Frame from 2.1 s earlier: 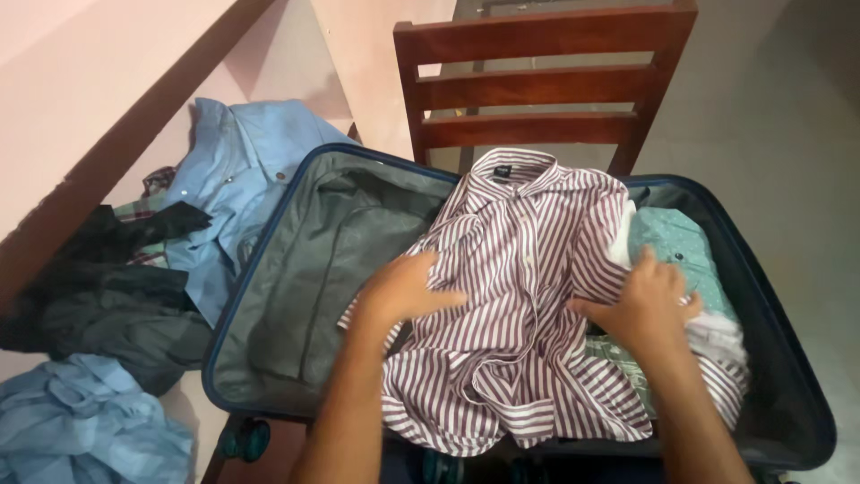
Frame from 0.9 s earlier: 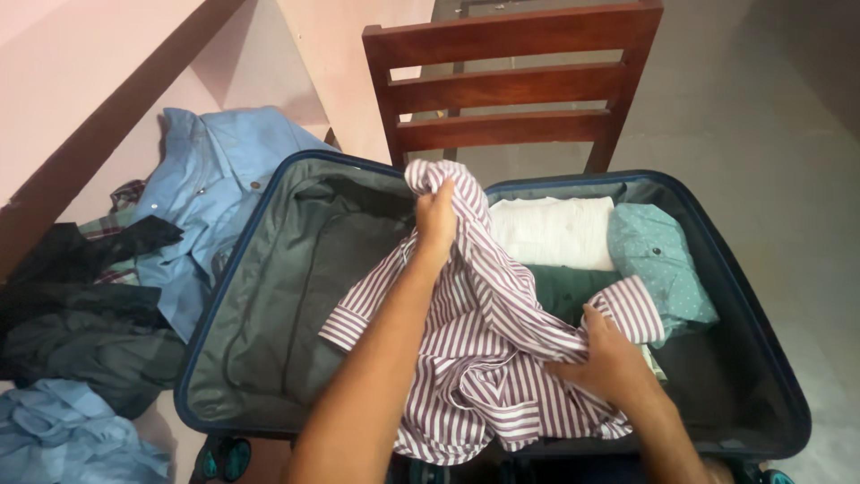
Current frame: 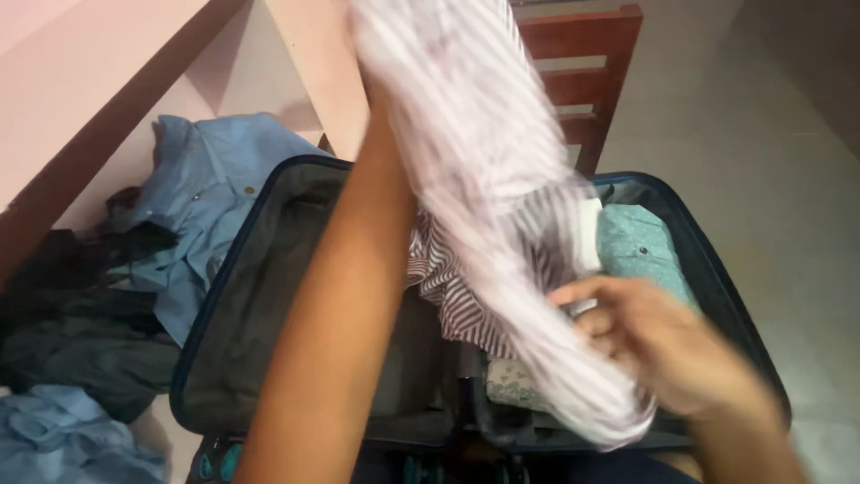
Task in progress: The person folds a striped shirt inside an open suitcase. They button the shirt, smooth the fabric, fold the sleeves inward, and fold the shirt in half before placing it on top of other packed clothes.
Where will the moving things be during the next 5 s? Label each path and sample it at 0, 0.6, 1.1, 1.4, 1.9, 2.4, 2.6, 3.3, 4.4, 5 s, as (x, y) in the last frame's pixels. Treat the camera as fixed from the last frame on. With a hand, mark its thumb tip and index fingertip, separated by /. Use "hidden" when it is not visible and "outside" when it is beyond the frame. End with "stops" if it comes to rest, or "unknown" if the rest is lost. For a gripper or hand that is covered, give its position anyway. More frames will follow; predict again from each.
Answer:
maroon and white striped shirt: (484, 188) (420, 188) (517, 110) (525, 231) (546, 267) (542, 267) (541, 269) (536, 273) (546, 267) (544, 301)
left hand: outside (156, 18)/outside (211, 11)/outside (296, 208)/(327, 188) (429, 360)/(434, 362) (380, 314)/(400, 312) (372, 313)/(384, 307) (444, 431)/(439, 372) (440, 446)/(427, 391) (331, 368)/(320, 335)
right hand: (627, 293)/(580, 296) (630, 307)/(627, 283) (801, 212)/(799, 202) (728, 274)/(723, 258) (641, 367)/(676, 354) (514, 393)/(526, 373) (535, 384)/(537, 375) (571, 429)/(548, 396) (747, 327)/(755, 330) (735, 361)/(788, 354)

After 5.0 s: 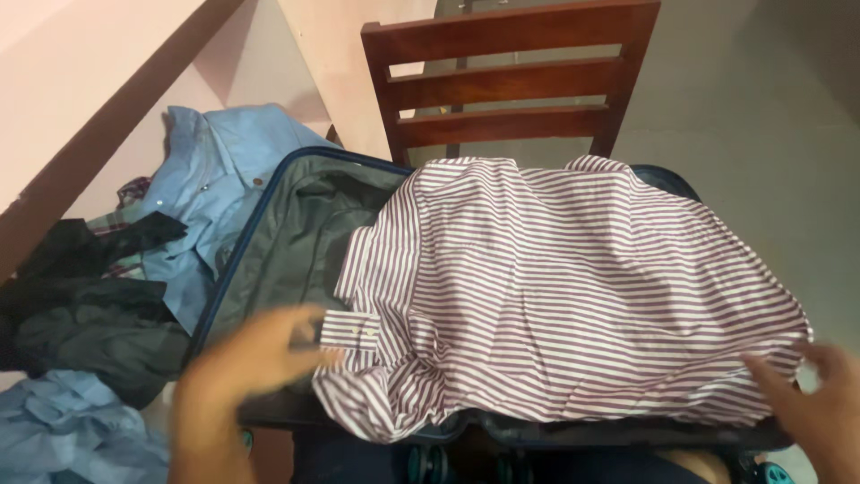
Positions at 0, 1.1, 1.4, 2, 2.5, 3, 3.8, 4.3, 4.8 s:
maroon and white striped shirt: (554, 296) (532, 297) (537, 296) (542, 293) (535, 302) (536, 297) (538, 282) (538, 272) (534, 265)
left hand: (336, 361)/(325, 328) (370, 238)/(363, 211) (482, 289)/(461, 252) (409, 331)/(400, 285) (388, 290)/(367, 249) (404, 444)/(417, 385) (419, 243)/(402, 217) (405, 358)/(394, 344) (362, 288)/(351, 297)
right hand: (749, 360)/(805, 354) (561, 242)/(587, 212) (483, 312)/(492, 273) (623, 356)/(639, 301) (612, 244)/(650, 216) (627, 404)/(634, 386) (660, 396)/(658, 386) (650, 368)/(682, 299) (721, 351)/(718, 322)

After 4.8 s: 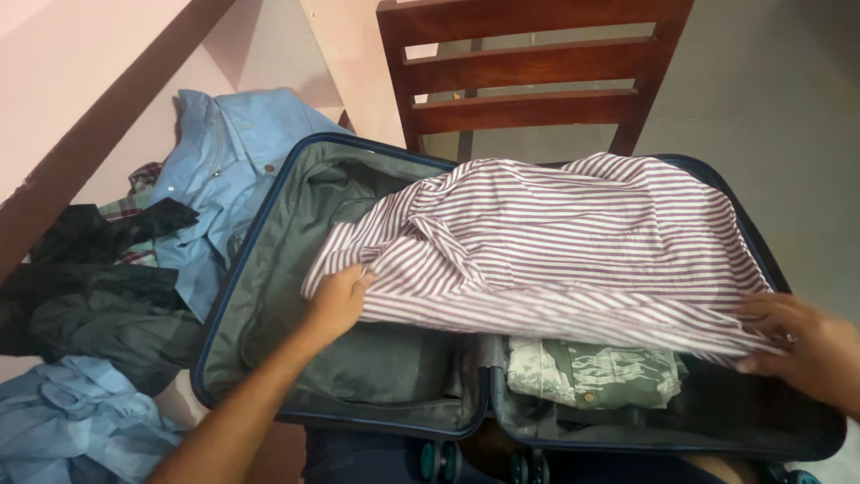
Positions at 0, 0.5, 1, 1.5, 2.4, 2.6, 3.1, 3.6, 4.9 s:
maroon and white striped shirt: (551, 253) (546, 267) (547, 268) (561, 273) (555, 280) stops
left hand: (373, 274)/(362, 283) (380, 358)/(375, 302) (390, 334)/(374, 326) (331, 354)/(349, 343) (352, 270)/(352, 259) (322, 178)/(312, 166) (551, 396)/(551, 376) (477, 298)/(472, 268) (501, 298)/(495, 292)
right hand: (746, 345)/(744, 315) (732, 283)/(759, 273) (689, 356)/(748, 353) (768, 335)/(793, 339) (620, 308)/(639, 305) (589, 299)/(601, 297) (543, 330)/(530, 295) (627, 346)/(632, 342) (758, 310)/(791, 310)

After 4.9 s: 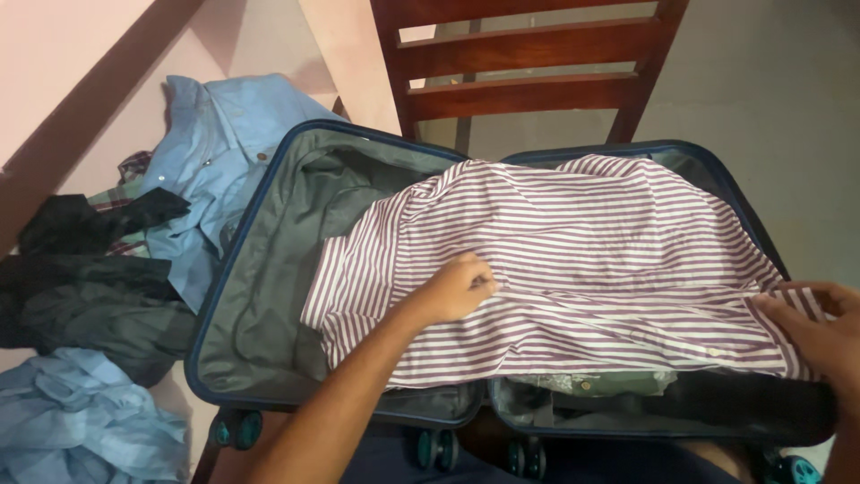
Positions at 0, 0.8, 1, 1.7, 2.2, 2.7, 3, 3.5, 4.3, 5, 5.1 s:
left hand: (501, 289)/(496, 283) (471, 301)/(444, 316) (466, 291)/(438, 310) (456, 314)/(417, 244) (385, 297)/(400, 275) (391, 371)/(376, 351) (499, 287)/(482, 254) (481, 245)/(465, 240) (473, 330)/(450, 270) (451, 337)/(437, 286) (446, 308)/(429, 278)
right hand: (763, 302)/(796, 301) (717, 325)/(735, 314) (732, 304)/(748, 303) (778, 242)/(821, 236) (790, 257)/(832, 236) (763, 307)/(800, 275) (576, 304)/(588, 262) (563, 271)/(590, 263) (591, 348)/(592, 281) (651, 331)/(656, 272) (655, 302)/(650, 276)

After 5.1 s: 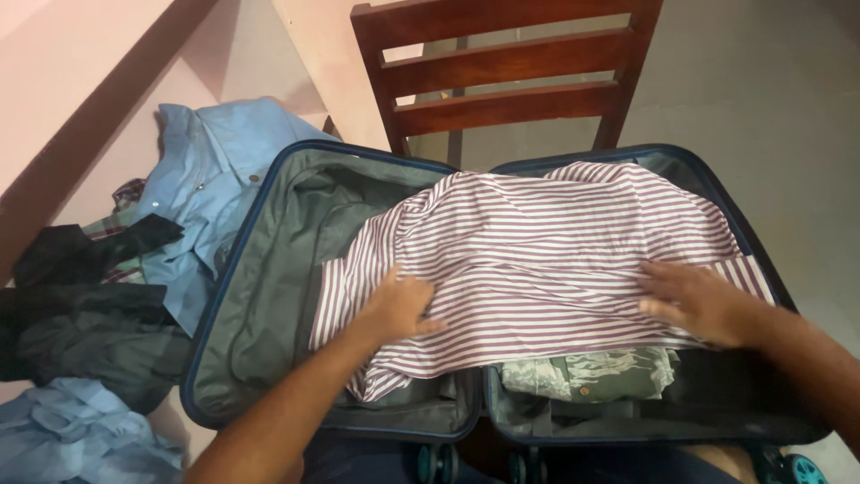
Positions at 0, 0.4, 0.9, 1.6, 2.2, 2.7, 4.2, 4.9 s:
left hand: (439, 322)/(421, 293) (417, 242)/(379, 205) (459, 258)/(452, 254) (433, 223)/(431, 187) (429, 252)/(421, 241) (406, 242)/(401, 235) (424, 273)/(390, 255) (388, 249)/(375, 243)
right hand: (641, 306)/(636, 280) (612, 269)/(642, 227) (602, 279)/(618, 252) (602, 277)/(616, 250) (602, 279)/(617, 251) (603, 279)/(620, 250) (605, 279)/(618, 251) (660, 189)/(683, 169)

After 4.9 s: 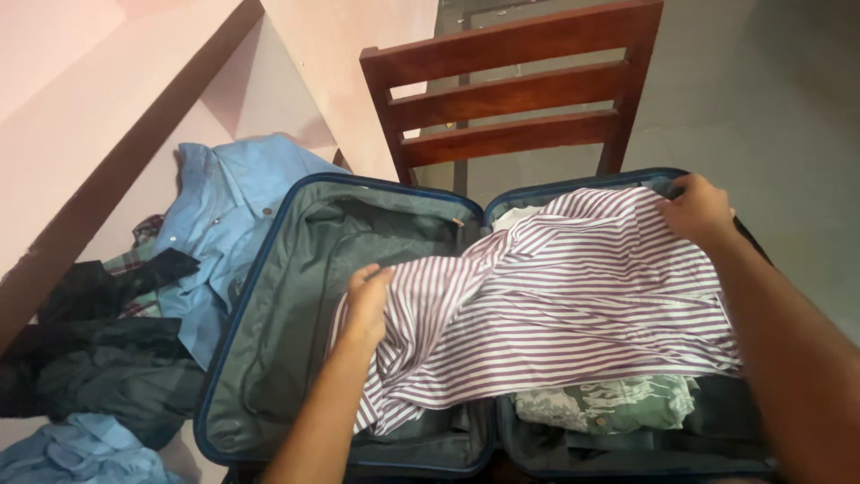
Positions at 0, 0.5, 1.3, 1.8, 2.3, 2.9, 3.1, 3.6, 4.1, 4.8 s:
maroon and white striped shirt: (544, 304) (547, 315) (543, 325) (543, 324) (541, 321) (550, 291) (546, 298) (544, 299) (545, 288) (547, 313)
left hand: (391, 270)/(378, 263) (356, 231)/(348, 223) (398, 298)/(393, 295) (396, 298)/(395, 294) (374, 281)/(379, 274) (340, 239)/(339, 232) (352, 238)/(351, 226) (373, 255)/(353, 238) (364, 248)/(350, 233) (374, 324)/(376, 306)
right hand: (660, 206)/(682, 186) (713, 298)/(712, 283) (644, 310)/(651, 324) (662, 326)/(658, 319) (735, 244)/(741, 254) (754, 146)/(773, 155) (700, 174)/(720, 192) (647, 252)/(680, 237) (672, 146)/(692, 149) (733, 245)/(747, 229)

